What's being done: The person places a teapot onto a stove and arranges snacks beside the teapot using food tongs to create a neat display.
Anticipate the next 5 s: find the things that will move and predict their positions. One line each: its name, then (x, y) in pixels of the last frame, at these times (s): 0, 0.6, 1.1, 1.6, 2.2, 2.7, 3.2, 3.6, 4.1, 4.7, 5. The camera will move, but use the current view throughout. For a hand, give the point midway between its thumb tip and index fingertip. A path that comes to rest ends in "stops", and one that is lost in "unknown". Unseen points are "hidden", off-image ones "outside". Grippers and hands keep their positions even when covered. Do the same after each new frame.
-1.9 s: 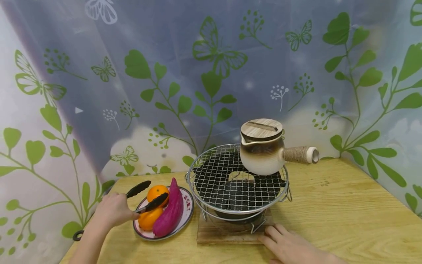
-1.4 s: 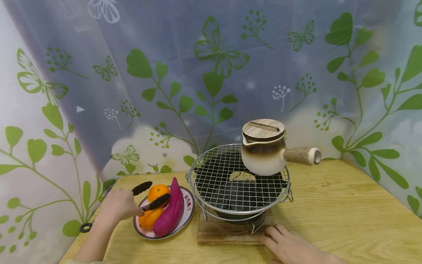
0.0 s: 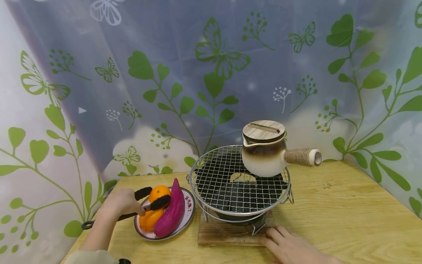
black-tipped metal food tongs: (138, 205) (140, 204) (140, 203) (138, 200) (138, 191) (136, 184) (141, 176) (146, 174) (152, 174) (161, 176) (165, 180)
orange: (160, 196) (162, 195) (162, 193) (161, 189) (163, 178) (164, 169) (171, 159) (180, 157) (190, 157) (201, 160) (207, 163)
left hand: (144, 208) (145, 209) (144, 208) (142, 206) (142, 196) (142, 188) (147, 176) (150, 172) (156, 172) (163, 174) (168, 177)

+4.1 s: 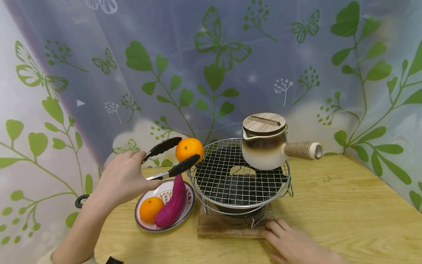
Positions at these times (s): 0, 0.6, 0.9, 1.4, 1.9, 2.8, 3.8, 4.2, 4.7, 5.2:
black-tipped metal food tongs: (151, 168) (159, 170) (164, 173) (171, 176) (182, 180) (199, 184) (212, 186) (214, 184) stops
orange: (189, 151) (201, 154) (206, 157) (215, 161) (227, 166) (245, 172) (260, 180) stops
left hand: (155, 165) (162, 168) (167, 171) (174, 173) (183, 179) (197, 182) (211, 184) stops

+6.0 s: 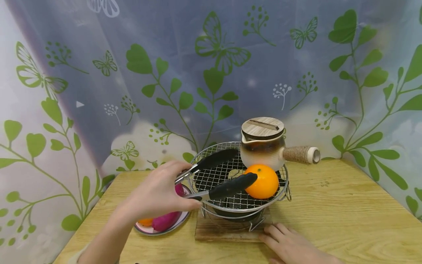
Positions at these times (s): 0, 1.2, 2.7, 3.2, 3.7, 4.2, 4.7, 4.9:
black-tipped metal food tongs: (198, 182) (164, 176) (131, 192) (124, 200) (120, 206) (115, 210) stops
left hand: (197, 181) (165, 175) (134, 193) (129, 202) (126, 207) (121, 211) stops

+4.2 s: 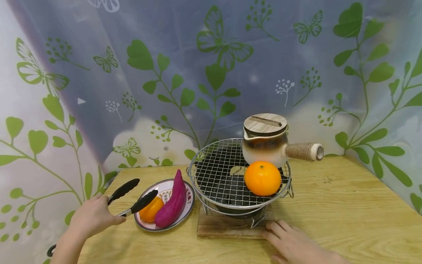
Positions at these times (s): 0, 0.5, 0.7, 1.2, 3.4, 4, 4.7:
black-tipped metal food tongs: (117, 207) (117, 208) (116, 209) (117, 214) (114, 219) (115, 221) (119, 220)
left hand: (123, 208) (122, 207) (121, 209) (121, 212) (116, 215) (117, 217) (123, 217)

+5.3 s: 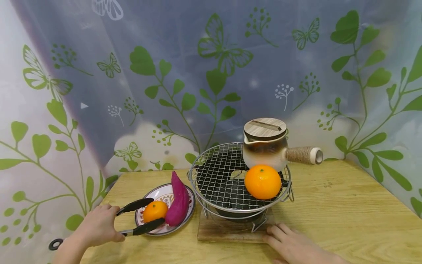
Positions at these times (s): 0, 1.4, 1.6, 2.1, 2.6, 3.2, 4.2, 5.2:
black-tipped metal food tongs: (125, 222) (127, 219) (125, 216) (124, 211) (126, 205) (129, 198) (141, 183) (164, 184)
orange: (156, 213) (156, 209) (155, 205) (156, 199) (160, 192) (165, 184) (180, 171) (205, 177)
left hand: (128, 220) (130, 218) (128, 215) (128, 209) (130, 202) (134, 194) (144, 180) (165, 181)

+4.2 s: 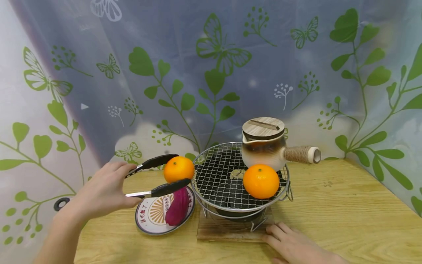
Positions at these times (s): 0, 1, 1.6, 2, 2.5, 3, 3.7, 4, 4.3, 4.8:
black-tipped metal food tongs: (140, 183) (163, 184) (170, 186) (175, 187) (179, 187) (183, 186) (171, 184) (154, 181) (141, 181) (131, 186)
orange: (179, 171) (204, 176) (212, 181) (217, 182) (220, 182) (225, 182) stops
left hand: (144, 180) (164, 181) (171, 183) (175, 184) (178, 185) (180, 184) (171, 183) (159, 179) (147, 178) (137, 183)

